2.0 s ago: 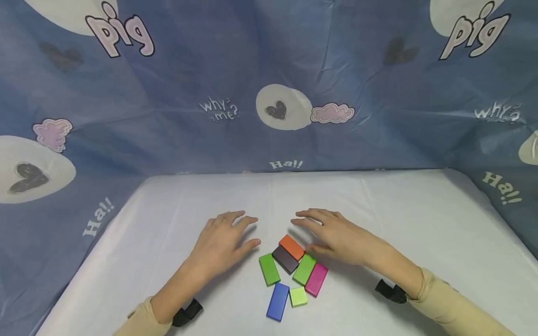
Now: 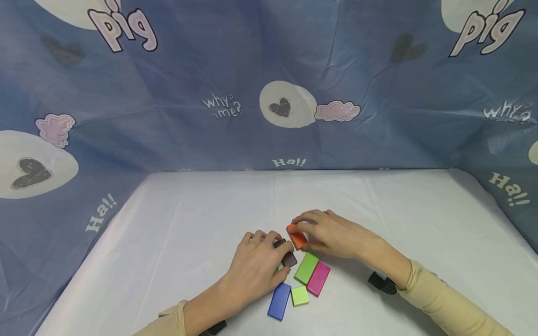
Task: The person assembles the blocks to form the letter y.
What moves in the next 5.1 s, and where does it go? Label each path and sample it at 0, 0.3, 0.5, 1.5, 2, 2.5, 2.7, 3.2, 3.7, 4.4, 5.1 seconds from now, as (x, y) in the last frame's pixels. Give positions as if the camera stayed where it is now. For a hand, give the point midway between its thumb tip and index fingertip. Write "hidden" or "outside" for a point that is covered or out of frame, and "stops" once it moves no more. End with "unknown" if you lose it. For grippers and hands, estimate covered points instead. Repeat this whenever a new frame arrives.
orange rectangular block: (297, 237) (298, 237) (299, 236) (301, 236) (306, 220) (313, 202) (318, 196) (323, 193) stops
black rectangular block: (286, 254) (286, 254) (286, 252) (283, 245) (282, 242) (284, 237) (284, 237) (285, 238) (284, 238) (286, 236) (293, 230)
left hand: (284, 257) (283, 257) (282, 253) (280, 245) (279, 242) (281, 235) (282, 235) (282, 236) (281, 236) (283, 236) (290, 229)
right hand: (291, 239) (292, 239) (292, 239) (294, 238) (299, 223) (307, 205) (310, 200) (316, 195) stops

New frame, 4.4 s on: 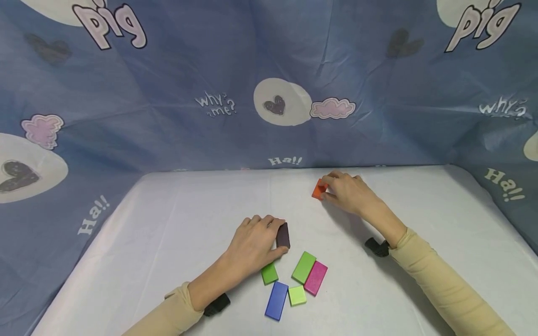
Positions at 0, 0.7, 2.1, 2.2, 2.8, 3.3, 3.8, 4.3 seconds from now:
black rectangular block: (282, 235) (289, 229) (313, 212) (312, 211) (314, 207) stops
left hand: (279, 236) (287, 228) (309, 213) (309, 212) (310, 209) (308, 210) (306, 216) (305, 215)

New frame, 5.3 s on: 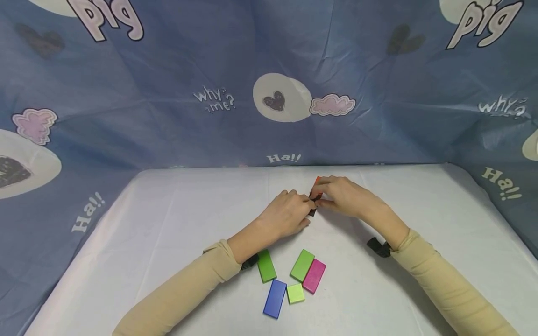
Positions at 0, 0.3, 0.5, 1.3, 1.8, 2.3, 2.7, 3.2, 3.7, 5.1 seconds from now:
left hand: (304, 215) (303, 218) (303, 218) (304, 218) (303, 218) (305, 226) (304, 232) (301, 241) (302, 262) (293, 303)

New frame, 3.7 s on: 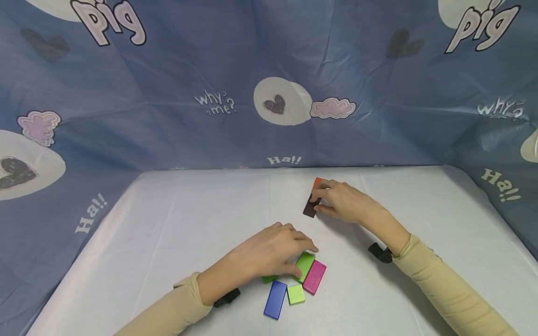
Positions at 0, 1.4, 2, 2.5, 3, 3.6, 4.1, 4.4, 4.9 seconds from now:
small lime square block: (296, 294) (297, 296) (298, 297) (300, 297) (301, 287) (299, 254) (291, 232) (291, 230) (296, 227)
left hand: (302, 263) (294, 304) (294, 300) (291, 292) (291, 282) (291, 249) (284, 234) (285, 231) (292, 230)

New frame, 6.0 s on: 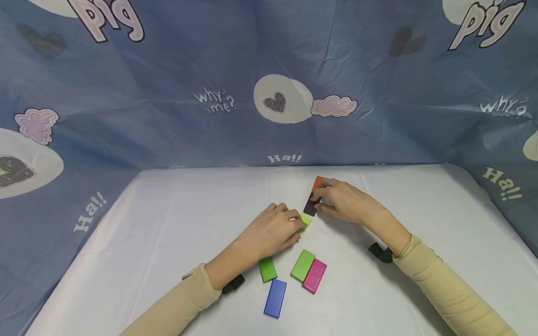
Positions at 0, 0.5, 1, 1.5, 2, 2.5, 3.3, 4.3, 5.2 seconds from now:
left hand: (295, 232) (298, 231) (301, 230) (300, 230) (300, 231) (300, 230) (299, 233) (304, 264) (302, 270)

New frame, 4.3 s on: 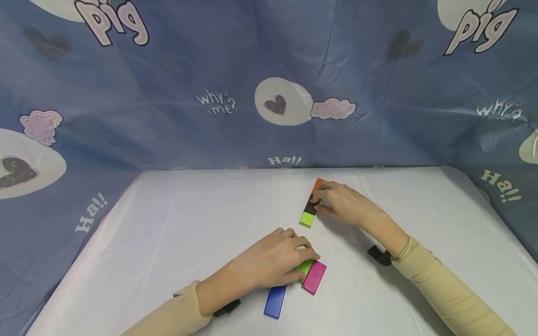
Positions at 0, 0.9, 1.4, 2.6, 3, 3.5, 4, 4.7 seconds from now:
green rectangular block: (303, 267) (303, 269) (301, 268) (288, 244) (286, 226) (282, 215) (286, 213) (288, 210)
left hand: (304, 265) (302, 271) (300, 270) (287, 245) (284, 227) (281, 217) (285, 215) (284, 213)

